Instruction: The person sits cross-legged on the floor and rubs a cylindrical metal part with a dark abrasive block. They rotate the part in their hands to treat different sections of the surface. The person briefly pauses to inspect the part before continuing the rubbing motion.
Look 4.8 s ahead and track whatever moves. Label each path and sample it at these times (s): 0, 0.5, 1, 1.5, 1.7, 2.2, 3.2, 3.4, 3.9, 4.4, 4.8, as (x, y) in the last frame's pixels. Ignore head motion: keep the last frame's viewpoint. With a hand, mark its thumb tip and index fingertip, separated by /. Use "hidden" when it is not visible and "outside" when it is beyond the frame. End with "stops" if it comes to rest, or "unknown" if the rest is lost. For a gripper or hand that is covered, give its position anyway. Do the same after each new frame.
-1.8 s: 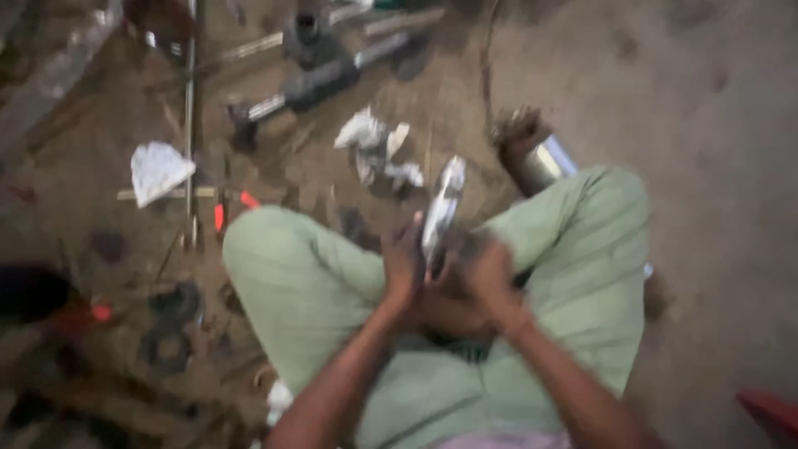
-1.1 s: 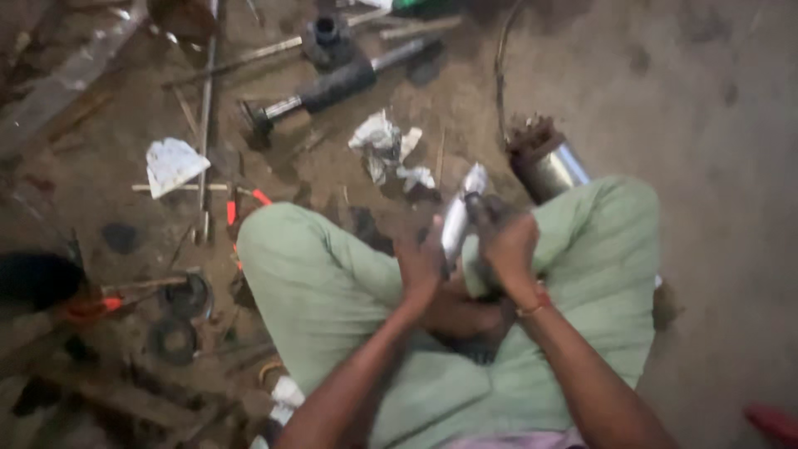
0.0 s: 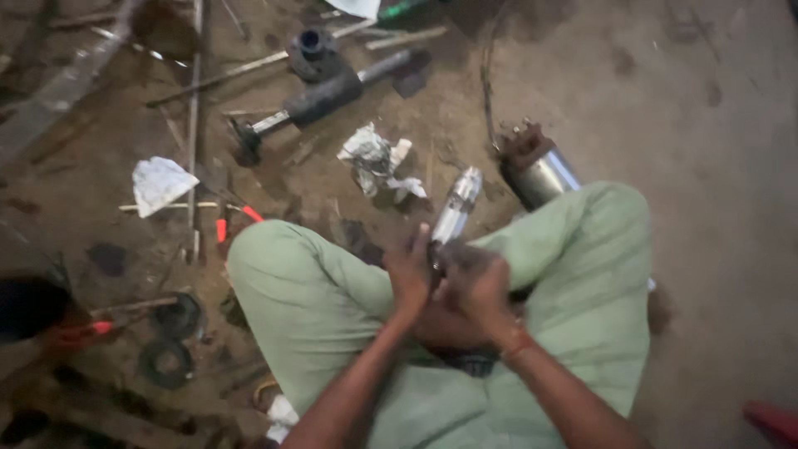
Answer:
shiny cylindrical metal part: (453, 220) (457, 221) (454, 226) (463, 230) (468, 225) (456, 225) (457, 224) (458, 230) (457, 230) (459, 222) (460, 230)
dark abrasive block: (450, 257) (461, 247) (477, 232) (487, 231) (467, 251) (460, 259) (450, 266) (461, 265) (463, 263) (461, 257) (486, 205)
left hand: (427, 227)/(433, 241) (433, 233)/(438, 251) (433, 239)/(429, 240) (439, 243)/(436, 234) (437, 239)/(439, 248) (415, 227)/(425, 233) (439, 227)/(446, 249) (436, 230)/(449, 251) (436, 229)/(443, 254) (428, 228)/(441, 255) (434, 233)/(434, 252)
right hand: (446, 257)/(454, 254) (455, 246)/(463, 244) (464, 235)/(470, 237) (473, 235)/(496, 251) (467, 243)/(487, 248) (453, 269)/(456, 264) (454, 259)/(459, 249) (457, 260)/(456, 255) (469, 247)/(474, 245) (466, 260)/(471, 257) (477, 252)/(479, 247)

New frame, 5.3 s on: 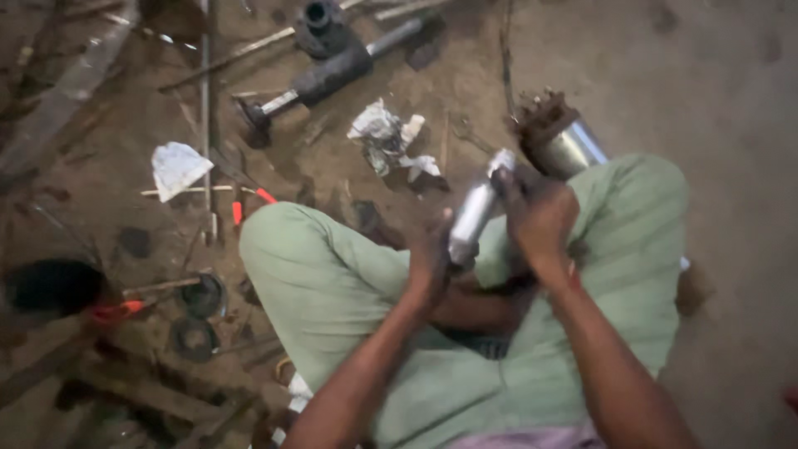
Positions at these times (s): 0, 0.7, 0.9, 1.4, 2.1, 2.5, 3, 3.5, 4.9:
dark abrasive block: (504, 182) (463, 247) (493, 210) (488, 231) (494, 196) (488, 214) (490, 216) (482, 228) (540, 187)
left hand: (444, 211)/(461, 222) (448, 205)/(458, 212) (450, 208)/(461, 221) (444, 208)/(461, 225) (453, 210)/(462, 228) (446, 209)/(464, 223) (440, 213)/(463, 221) (446, 209)/(452, 213) (444, 211)/(476, 235)
right hand: (490, 214)/(494, 211) (484, 226)/(491, 225) (482, 224)/(486, 224) (486, 226)/(485, 222) (478, 234)/(477, 226) (488, 215)/(478, 207) (483, 224)/(486, 223) (488, 221)/(492, 221) (548, 159)/(540, 167)

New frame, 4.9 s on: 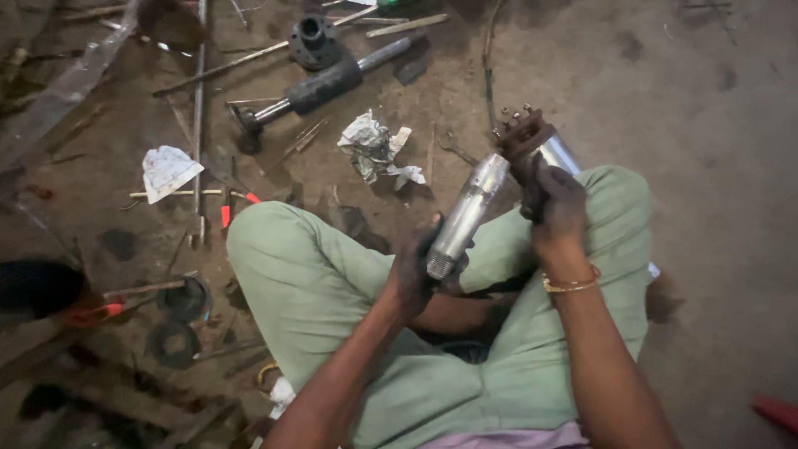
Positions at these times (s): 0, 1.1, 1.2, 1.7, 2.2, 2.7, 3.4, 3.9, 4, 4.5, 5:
shiny cylindrical metal part: (466, 216) (473, 208) (472, 207) (475, 198) (487, 188) (458, 194) (460, 197) (457, 205) (456, 203) (461, 200) (471, 208)
dark abrasive block: (532, 193) (524, 204) (523, 203) (521, 197) (520, 190) (518, 183) (479, 200) (470, 211) (468, 212) (465, 217) (490, 199)
left hand: (434, 215)/(467, 241) (456, 250)/(441, 210) (454, 248)/(439, 208) (450, 227)/(435, 189) (456, 199)/(454, 193) (437, 195)/(445, 214) (440, 202)/(454, 209) (447, 207)/(460, 209) (447, 204)/(460, 207) (463, 237)/(457, 198) (441, 205)/(462, 218)

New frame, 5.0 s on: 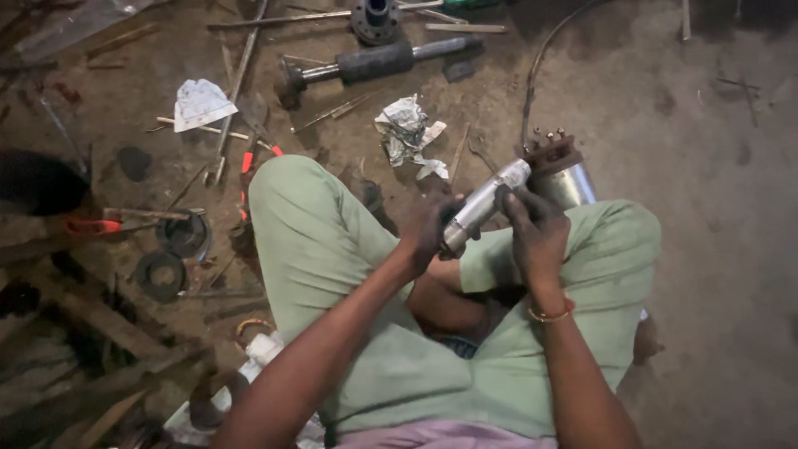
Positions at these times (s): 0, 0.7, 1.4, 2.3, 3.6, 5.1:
dark abrasive block: (505, 200) (491, 201) (490, 200) (471, 230) (487, 192) (496, 215)
right hand: (505, 199)/(509, 194) (482, 216)/(482, 213) (481, 218)/(481, 219) (481, 211)/(479, 213) (473, 221)/(480, 216) (505, 214)/(504, 234)

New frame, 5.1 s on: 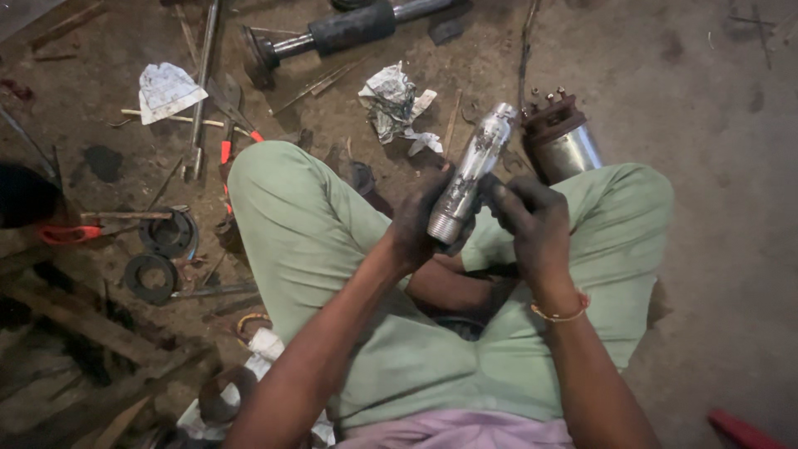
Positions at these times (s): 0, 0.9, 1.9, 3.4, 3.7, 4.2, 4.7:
shiny cylindrical metal part: (471, 172) (471, 180) (474, 182) (472, 178) (470, 180) (472, 188) (471, 179)
dark abrasive block: (490, 188) (455, 224) (497, 180) (488, 188) (472, 182) (490, 181) (486, 195)
left hand: (443, 166)/(474, 190) (444, 178)/(462, 202) (445, 182)/(462, 204) (446, 184)/(455, 199) stops
right hand: (500, 186)/(500, 207) (470, 208)/(477, 208) (479, 204)/(480, 206) (469, 226)/(471, 232) (471, 211)/(473, 223) (476, 208)/(471, 209) (475, 214)/(469, 216)

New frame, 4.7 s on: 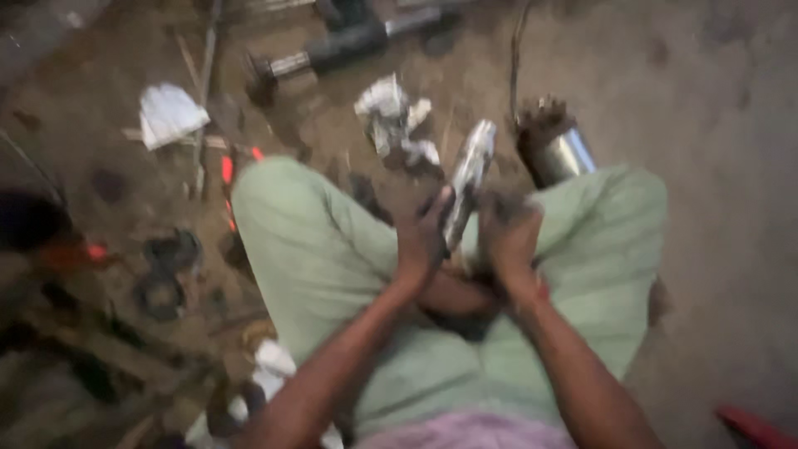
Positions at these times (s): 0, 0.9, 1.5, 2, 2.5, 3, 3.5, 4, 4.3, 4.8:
dark abrasive block: (481, 200) (458, 224) (473, 206) (460, 216) (470, 205) (475, 199) (466, 214) (451, 219) (480, 206) (485, 201)
left hand: (443, 194)/(451, 202) (443, 197)/(445, 198) (440, 193)/(441, 195) (440, 189)/(441, 192) (435, 190)/(440, 200) (438, 192)/(438, 191) (431, 188)/(437, 194) (431, 187)/(429, 188) (432, 189)/(441, 196) (432, 196)/(439, 205)
right hand: (472, 218)/(466, 221) (469, 214)/(468, 215) (460, 222)/(461, 219) (456, 226)/(454, 220) (452, 220)/(452, 222) (459, 208)/(460, 207) (465, 201)/(462, 206) (466, 210)/(460, 211) (463, 221)/(458, 219) (464, 223)/(461, 222)

